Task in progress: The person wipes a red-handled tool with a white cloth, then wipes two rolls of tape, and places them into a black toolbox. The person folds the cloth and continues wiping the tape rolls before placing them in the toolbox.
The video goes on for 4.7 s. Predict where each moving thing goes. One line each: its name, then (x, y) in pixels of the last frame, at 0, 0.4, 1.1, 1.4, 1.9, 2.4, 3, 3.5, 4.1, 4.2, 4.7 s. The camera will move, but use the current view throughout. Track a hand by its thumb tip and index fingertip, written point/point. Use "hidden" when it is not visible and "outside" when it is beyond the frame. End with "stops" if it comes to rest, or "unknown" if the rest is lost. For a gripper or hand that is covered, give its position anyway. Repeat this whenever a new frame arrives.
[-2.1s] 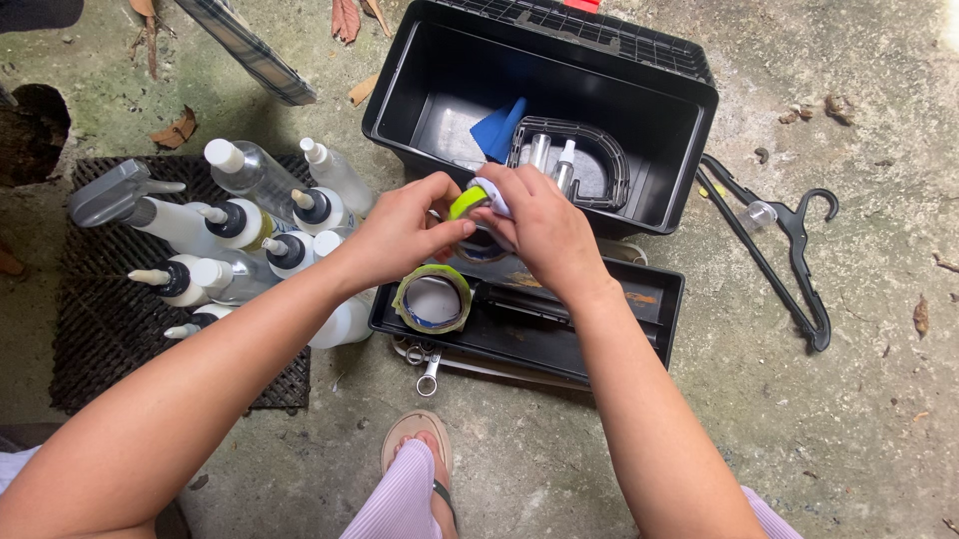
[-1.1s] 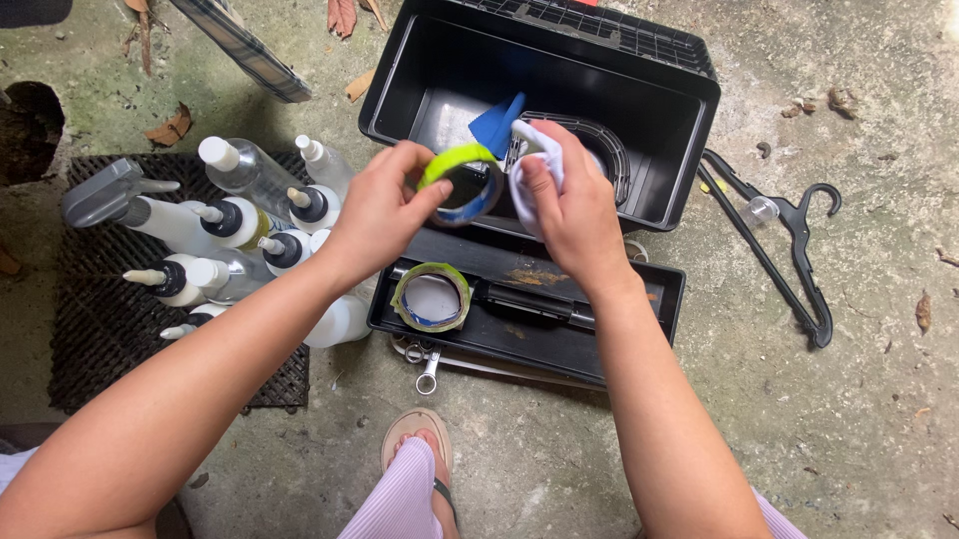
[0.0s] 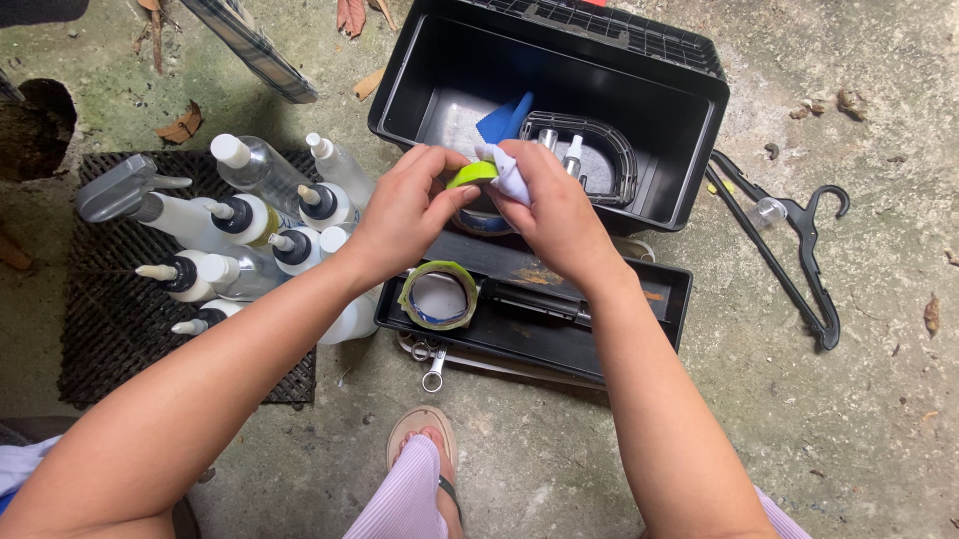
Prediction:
yellow-green and blue tape roll: (481, 198) (487, 161) (471, 209) (476, 205) (488, 178) (480, 213) (472, 212) (481, 208) (480, 170) (480, 165) (484, 200)
white cloth: (506, 174) (533, 172) (491, 196) (500, 189) (527, 173) (502, 197) (498, 198) (512, 189) (532, 167) (535, 164) (518, 183)
left hand: (474, 191)/(466, 169) (453, 166)/(452, 164) (466, 215)/(464, 182) (462, 203)/(451, 179) (456, 183)/(452, 173) (470, 214)/(460, 180) (456, 210)/(453, 191) (465, 204)/(456, 186) (451, 180)/(450, 180) (453, 182)/(452, 186) (473, 205)/(458, 174)
right hand: (489, 193)/(499, 149) (510, 168)/(520, 132) (487, 224)/(485, 177) (489, 217)/(489, 162) (501, 179)/(512, 136) (486, 221)/(496, 172) (480, 224)/(485, 174) (485, 214)/(494, 164) (506, 165)/(512, 126) (510, 158)/(515, 125) (492, 204)/(503, 165)

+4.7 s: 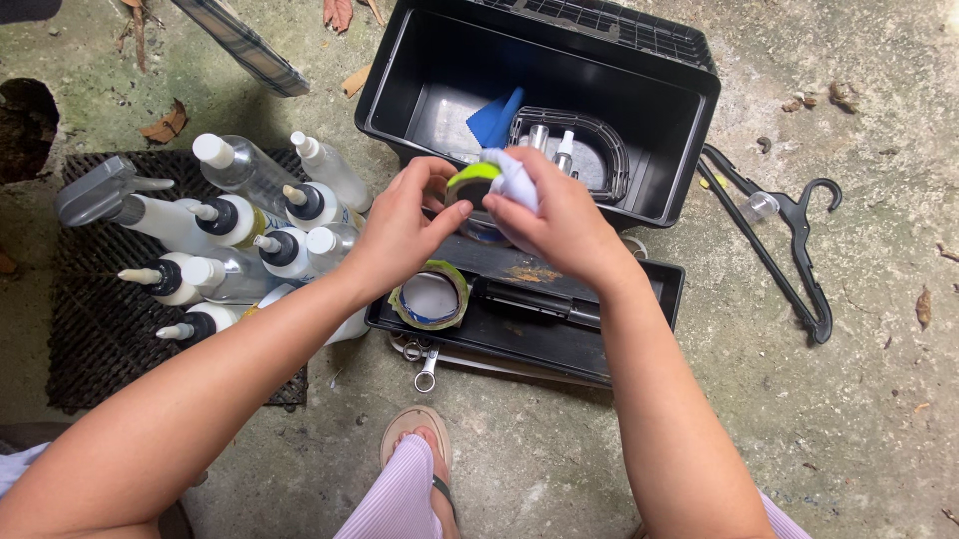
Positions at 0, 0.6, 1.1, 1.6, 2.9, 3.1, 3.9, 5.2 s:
yellow-green and blue tape roll: (479, 201) (467, 236) (475, 205) (476, 175) (467, 223) (471, 214) (465, 195) (473, 215)
white cloth: (514, 184) (490, 220) (511, 186) (525, 177) (496, 202) (498, 194) (507, 180) (501, 192)
left hand: (469, 206)/(453, 175) (465, 232)/(457, 208) (453, 200)/(441, 191) (445, 182)/(439, 183) (452, 211)/(437, 188) (451, 205)/(436, 191) (443, 192)/(439, 195) (457, 203)/(448, 189)
right hand: (488, 205)/(499, 165) (468, 243)/(474, 203) (481, 208)/(491, 164) (503, 176)/(506, 153) (471, 224)/(483, 185) (470, 218)/(483, 171) (476, 199)/(486, 165) (477, 218)/(486, 180)

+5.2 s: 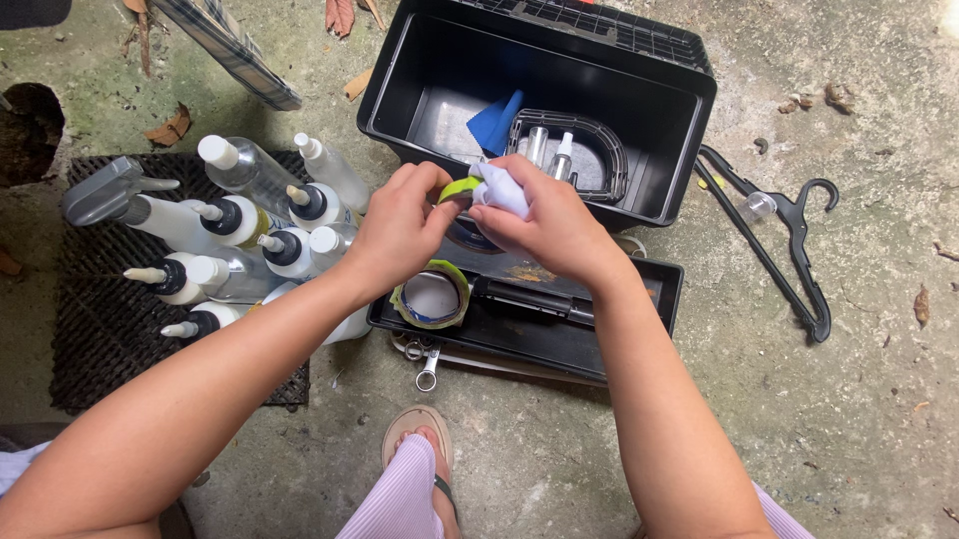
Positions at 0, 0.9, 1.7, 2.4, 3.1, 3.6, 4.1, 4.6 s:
yellow-green and blue tape roll: (472, 214) (475, 177) (470, 226) (475, 206) (480, 187) (474, 225) (483, 230) (481, 204)
white cloth: (501, 192) (523, 175) (499, 208) (513, 184) (524, 176) (503, 203) (507, 200) (520, 179)
left hand: (456, 202)/(448, 189) (455, 188)/(464, 188) (462, 218)/(461, 186) (453, 195)/(445, 184) (454, 200)/(454, 202) (468, 223)/(457, 195) (470, 216)/(457, 199) (458, 187)/(451, 192)
right hand: (476, 217)/(485, 179) (496, 178)/(499, 149) (471, 231)/(481, 195) (482, 205)/(491, 171) (494, 180)/(500, 152) (475, 227)/(487, 193) (470, 225)/(489, 187) (484, 195)/(493, 172)

